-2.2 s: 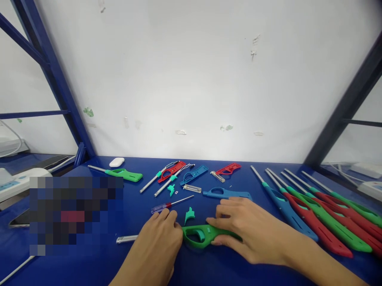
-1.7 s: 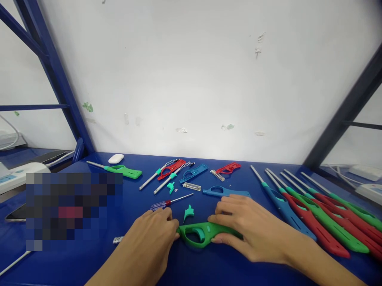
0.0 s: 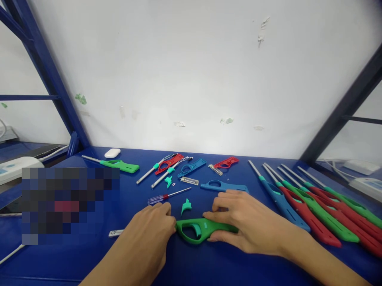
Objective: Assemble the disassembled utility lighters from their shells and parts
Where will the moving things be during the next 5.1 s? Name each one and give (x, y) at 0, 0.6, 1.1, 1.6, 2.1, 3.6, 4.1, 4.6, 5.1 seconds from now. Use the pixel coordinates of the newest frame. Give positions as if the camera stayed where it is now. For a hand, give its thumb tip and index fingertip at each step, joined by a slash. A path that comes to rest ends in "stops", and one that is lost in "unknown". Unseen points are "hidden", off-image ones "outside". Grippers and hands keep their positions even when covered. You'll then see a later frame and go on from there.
green lighter body with metal nozzle and internal parts: (186, 231) (186, 224) (189, 215) (191, 207) (194, 202) (196, 209) (195, 210) (192, 232) (190, 230)
green lighter half-shell cover: (207, 227) (206, 218) (208, 212) (209, 208) (210, 206) (208, 209) (207, 210) (210, 230) (209, 225)
left hand: (163, 222)/(171, 235) (162, 224)/(174, 220) (167, 214)/(188, 205) (163, 212)/(199, 208) (175, 204)/(201, 202) (193, 210)/(201, 196) (180, 207)/(203, 204) (182, 215)/(194, 224) (176, 231)/(190, 216)
right hand: (210, 241)/(205, 224) (211, 231)/(211, 220) (204, 223)/(205, 217) (205, 219)/(204, 212) (205, 213)/(209, 212) (207, 217)/(210, 213) (208, 217)/(206, 209) (206, 253)/(200, 223) (208, 238)/(203, 221)

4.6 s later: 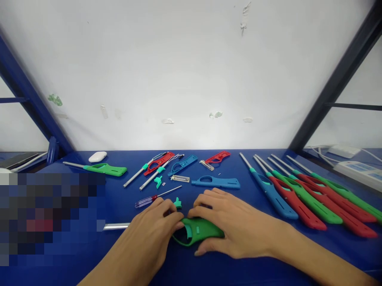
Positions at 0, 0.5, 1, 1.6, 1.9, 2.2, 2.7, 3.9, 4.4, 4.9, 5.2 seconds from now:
green lighter body with metal nozzle and internal parts: (180, 234) (178, 232) (179, 232) (180, 234) (180, 235) (181, 235) (182, 238) (180, 241) (177, 242) (177, 242) (175, 244)
green lighter half-shell cover: (200, 229) (198, 224) (202, 178) (199, 216) (197, 217) (197, 217) (196, 223) (206, 211) (196, 200) (196, 227) (197, 236)
left hand: (170, 217)/(184, 224) (165, 234)/(179, 217) (167, 216)/(177, 215) (173, 218)/(177, 229) (173, 216)/(174, 231) (173, 219)/(177, 226) (164, 221)/(174, 235) (167, 234)/(176, 252) (168, 204)/(172, 192) (160, 226)/(169, 225) (160, 232)/(171, 243)
right hand: (195, 254)/(190, 223) (197, 238)/(192, 220) (211, 186)/(215, 200) (194, 231)/(196, 220) (193, 230)/(196, 224) (195, 228)/(207, 225) (201, 232)/(208, 229) (202, 216)/(203, 211) (202, 198)/(207, 215) (199, 244)/(195, 227) (201, 253)/(194, 232)

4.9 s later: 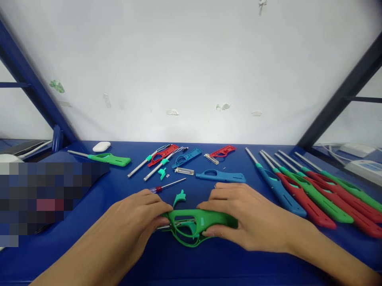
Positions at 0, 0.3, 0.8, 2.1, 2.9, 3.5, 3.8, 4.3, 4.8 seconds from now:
green lighter half-shell cover: (202, 219) (202, 228) (203, 231) (208, 232) (205, 232) (204, 232) (204, 229) (202, 229) (201, 227)
left hand: (165, 216)/(174, 216) (164, 222)/(176, 233) (164, 223)/(175, 239) (154, 233)/(175, 227) (159, 224)/(171, 221) (163, 223)/(170, 231) (158, 222)/(160, 231) (157, 223)/(160, 231) (157, 228)/(158, 231)
right hand: (204, 236)/(200, 219) (206, 244)/(198, 223) (208, 245)/(198, 225) (212, 243)/(210, 233) (210, 246)/(208, 230) (210, 243)/(201, 223) (210, 242)/(202, 224) (212, 238)/(201, 221) (211, 238)/(200, 222)

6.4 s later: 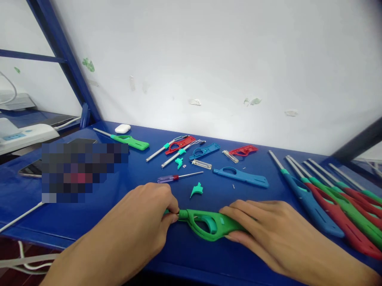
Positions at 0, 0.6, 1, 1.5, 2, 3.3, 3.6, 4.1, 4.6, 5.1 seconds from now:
green lighter half-shell cover: (222, 222) (224, 217) (224, 217) (225, 215) (239, 193) (245, 188) stops
left hand: (175, 212)/(174, 220) (177, 212)/(177, 218) (176, 213)/(174, 217) (175, 213)/(179, 217) (176, 211)/(184, 215) (202, 216)/(215, 216) (200, 215)/(214, 212) (202, 215)/(216, 214) stops
right hand: (235, 236)/(224, 218) (235, 232)/(226, 213) (233, 231)/(225, 213) (233, 227)/(225, 211) (249, 189)/(243, 187) (245, 225)/(226, 216) (248, 225)/(226, 214) (247, 224)/(226, 220) (246, 219)/(225, 219) (229, 225)/(224, 218)

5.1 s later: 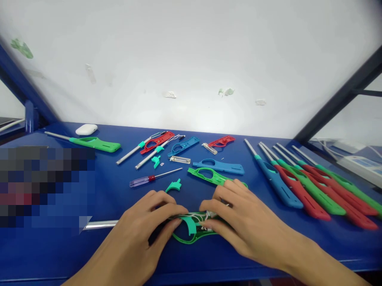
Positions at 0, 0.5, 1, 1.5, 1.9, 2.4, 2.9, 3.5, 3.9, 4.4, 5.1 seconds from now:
left hand: (180, 215)/(193, 212) (178, 216)/(192, 214) (178, 215)/(191, 214) (178, 217)/(186, 220) (178, 218)/(185, 225) stops
right hand: (205, 220)/(201, 214) (208, 221)/(200, 212) (224, 221)/(203, 207) (224, 223)/(205, 214) (224, 224)/(203, 214) (223, 224)/(200, 216) (235, 235)/(217, 222) (239, 243)/(216, 220) (224, 260)/(206, 210) (213, 272)/(196, 228) (210, 259)/(194, 228)

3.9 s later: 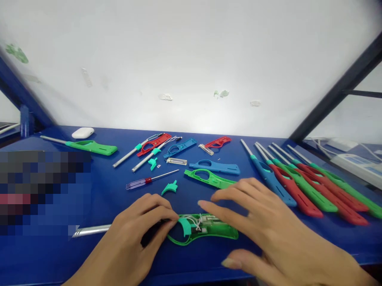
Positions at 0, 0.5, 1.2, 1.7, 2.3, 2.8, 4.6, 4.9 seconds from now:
green lighter body with metal nozzle and internal parts: (175, 228) (176, 230) (175, 232) (174, 233) (173, 234) (176, 236) stops
green lighter half-shell cover: (215, 181) (215, 181) (215, 181) (215, 181) (215, 181) (215, 181) hidden (215, 216)
left hand: (176, 219)/(182, 227) (175, 218)/(182, 225) (174, 220)/(182, 226) (162, 222)/(181, 214) (140, 240)/(156, 226) (139, 240)/(161, 228) (147, 235)/(166, 224) (151, 230)/(165, 231)
right hand: (218, 259)/(201, 211) (208, 272)/(192, 229) (205, 259)/(190, 229) (208, 256)/(190, 230) (229, 183)/(219, 173) (224, 239)/(212, 201) unknown

